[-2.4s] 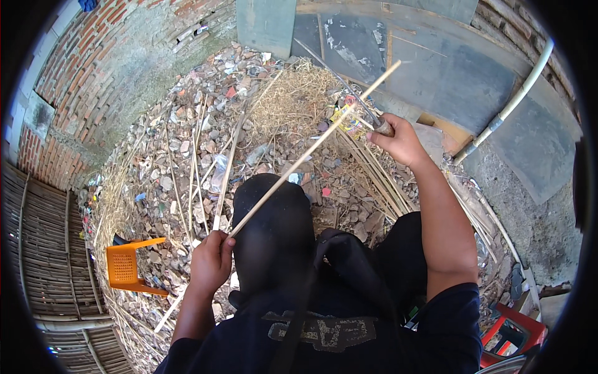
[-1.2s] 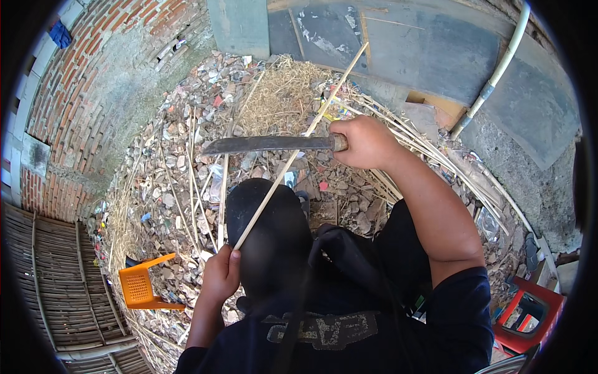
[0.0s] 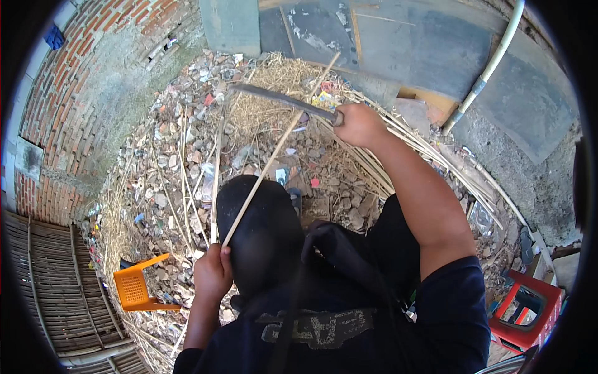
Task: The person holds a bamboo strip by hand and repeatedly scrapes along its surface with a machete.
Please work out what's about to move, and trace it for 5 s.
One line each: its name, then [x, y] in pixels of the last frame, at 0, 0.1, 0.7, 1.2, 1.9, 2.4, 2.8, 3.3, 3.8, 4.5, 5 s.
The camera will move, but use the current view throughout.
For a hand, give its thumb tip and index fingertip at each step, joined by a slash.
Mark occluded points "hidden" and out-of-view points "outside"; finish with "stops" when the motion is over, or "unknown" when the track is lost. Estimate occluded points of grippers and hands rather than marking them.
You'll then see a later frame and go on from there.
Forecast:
machete: [292, 101] [289, 101] [301, 97] [308, 97] [347, 50] [292, 100] [282, 125] [291, 110] [298, 106] [312, 95] [305, 100]
long thin bamboo strip: [262, 176] [261, 174] [260, 181] [260, 187] [259, 192] [266, 182] [268, 185] [264, 180] [266, 182] [267, 179] [262, 178]
left hand: [226, 245]/[222, 252] [226, 247]/[222, 255] [216, 262]/[214, 270] [209, 264]/[206, 273] [207, 269]/[205, 275] [214, 266]/[211, 272] [219, 264]/[217, 270] [220, 260]/[219, 268] [218, 260]/[215, 267] [218, 257]/[215, 263] [212, 260]/[209, 267]
right hand: [337, 128]/[337, 120] [336, 130]/[336, 121] [345, 128]/[344, 121] [357, 124]/[353, 116] [368, 102]/[371, 95] [348, 121]/[350, 112] [341, 143]/[339, 135] [343, 135]/[340, 128] [347, 127]/[346, 122] [358, 124]/[358, 117] [357, 123]/[354, 116]

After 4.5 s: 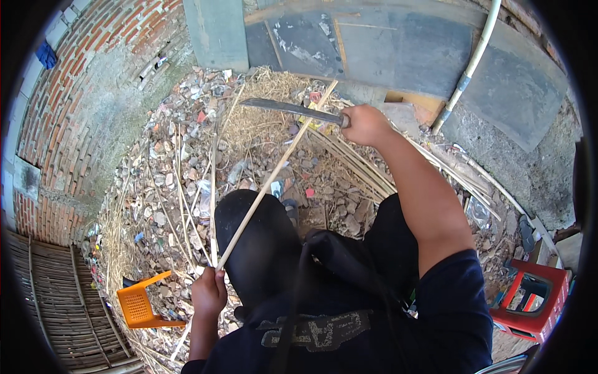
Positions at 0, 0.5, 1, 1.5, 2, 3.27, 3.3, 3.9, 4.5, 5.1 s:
machete: [299, 109] [293, 114] [301, 100] [312, 88] [370, 56] [272, 145] [273, 144] [261, 148] [278, 128] [305, 96]
long thin bamboo strip: [262, 194] [257, 193] [257, 191] [258, 194] [256, 196] [263, 179] [263, 180] [260, 184] [267, 194] [264, 191]
left hand: [219, 272]/[216, 279] [213, 276]/[210, 283] [210, 275]/[207, 281] [205, 278]/[203, 286] [205, 279]/[204, 285] [220, 271]/[226, 282] [218, 271]/[226, 283] [224, 270]/[225, 277] stops
right hand: [345, 134]/[345, 127] [345, 133]/[341, 127] [351, 125]/[348, 116] [356, 118]/[352, 106] [377, 104]/[379, 100] [326, 151]/[323, 140] [327, 152]/[325, 141] [324, 150]/[323, 141] [333, 143]/[333, 140] [340, 131]/[339, 125]

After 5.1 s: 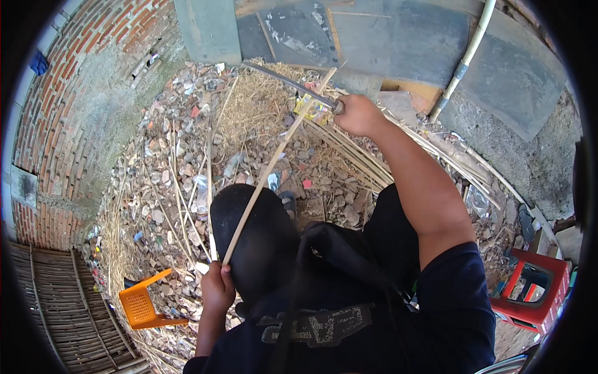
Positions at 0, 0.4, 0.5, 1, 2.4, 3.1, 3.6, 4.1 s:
machete: [299, 86] [282, 99] [266, 121] [246, 172] [244, 160] [239, 167] [260, 127] [266, 114]
long thin bamboo strip: [261, 184] [259, 181] [258, 181] [254, 183] [248, 177] [247, 175] [253, 173] [254, 173]
right hand: [336, 120]/[335, 114] [324, 133]/[323, 126] [319, 141]/[317, 132] [308, 159]/[307, 149] [306, 161]/[303, 150] [303, 156]/[303, 148] [316, 138]/[314, 130] [321, 134]/[318, 126]

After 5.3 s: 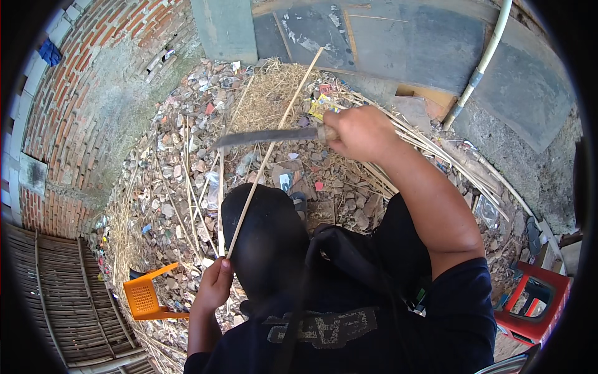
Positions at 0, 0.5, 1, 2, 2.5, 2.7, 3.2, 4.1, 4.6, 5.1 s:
machete: [278, 135] [266, 157] [264, 146] [274, 147] [312, 97] [287, 128] [296, 136] [287, 111] [275, 155] [273, 166]
long thin bamboo strip: [261, 172] [267, 175] [267, 177] [264, 177] [269, 189] [268, 187] [269, 195] [266, 186] [263, 181] [275, 181]
left hand: [226, 261]/[231, 276] [233, 259]/[233, 272] [235, 258]/[232, 271] [231, 261]/[232, 274] [229, 269]/[227, 283] [228, 269]/[229, 283] [220, 277]/[222, 292] [221, 274]/[223, 287] [232, 266]/[233, 278] [238, 262]/[239, 269]
right hand: [334, 142]/[335, 128] [327, 150]/[323, 142] [329, 144]/[327, 134] [332, 132]/[331, 129] [360, 116]/[359, 110] [347, 126]/[344, 120] [357, 124]/[352, 118] [350, 121]/[345, 111] [336, 146]/[333, 140] [338, 151]/[333, 143]

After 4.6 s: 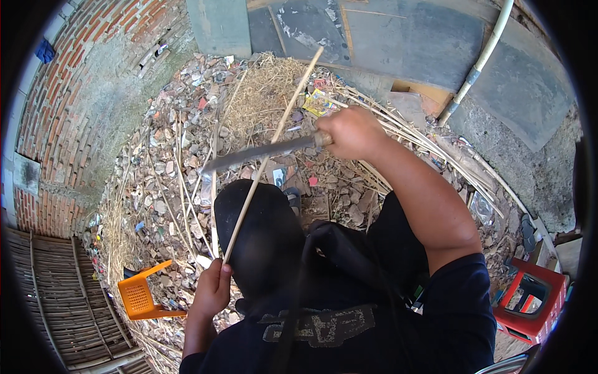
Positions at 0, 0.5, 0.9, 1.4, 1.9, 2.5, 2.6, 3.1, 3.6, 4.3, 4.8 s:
machete: [271, 150] [269, 160] [273, 134] [281, 122] [270, 159] [297, 108] [285, 121] [275, 144] [297, 106] [303, 103] [336, 66]
long thin bamboo strip: [259, 176] [271, 177] [269, 178] [268, 172] [266, 173] [271, 181] [272, 179] [266, 179] [264, 188] [265, 190] [251, 193]
left hand: [228, 264]/[228, 275] [233, 259]/[234, 266] [235, 258]/[234, 263] [236, 259]/[236, 263] [234, 260]/[234, 265] [231, 266]/[231, 272] [230, 266]/[230, 272] [226, 273]/[229, 280] [221, 279]/[223, 289] [218, 283]/[222, 292] [206, 285]/[211, 294]
right hand: [334, 141]/[331, 135] [336, 147]/[330, 139] [328, 145]/[326, 135] [334, 135]/[335, 126] [330, 141]/[325, 132] [342, 118]/[343, 114] [340, 121]/[340, 116] [338, 124]/[335, 122] [359, 112]/[356, 105] [359, 111]/[355, 106] [376, 100]/[378, 94]

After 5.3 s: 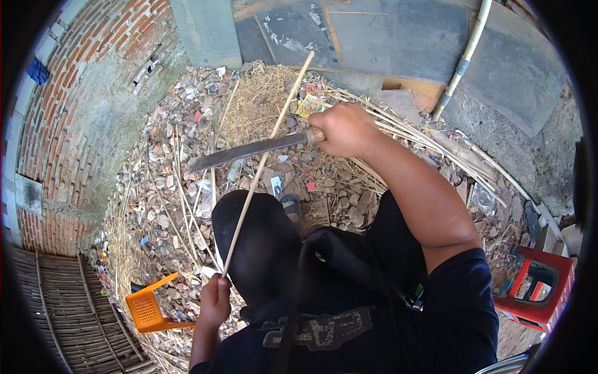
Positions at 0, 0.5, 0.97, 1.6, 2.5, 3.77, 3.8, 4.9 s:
machete: [262, 147] [271, 120] [270, 125] [271, 146] [290, 97] [331, 30] [331, 30] [373, 38]
long thin bamboo strip: [256, 180] [259, 181] [258, 186] [265, 190] [258, 182] [266, 190] [269, 192] [276, 201]
left hand: [222, 277]/[227, 288] [227, 275]/[227, 283] [229, 276]/[228, 281] [228, 276]/[225, 279] [232, 275]/[230, 279] [221, 271]/[231, 285] [221, 273]/[231, 287] [229, 310]/[228, 309]
right hand: [326, 138]/[321, 130] [327, 134]/[326, 125] [328, 136]/[326, 132] [330, 138]/[325, 132] [331, 122]/[330, 119] [323, 91]/[326, 90] [323, 91]/[326, 89] [340, 82]/[347, 76]

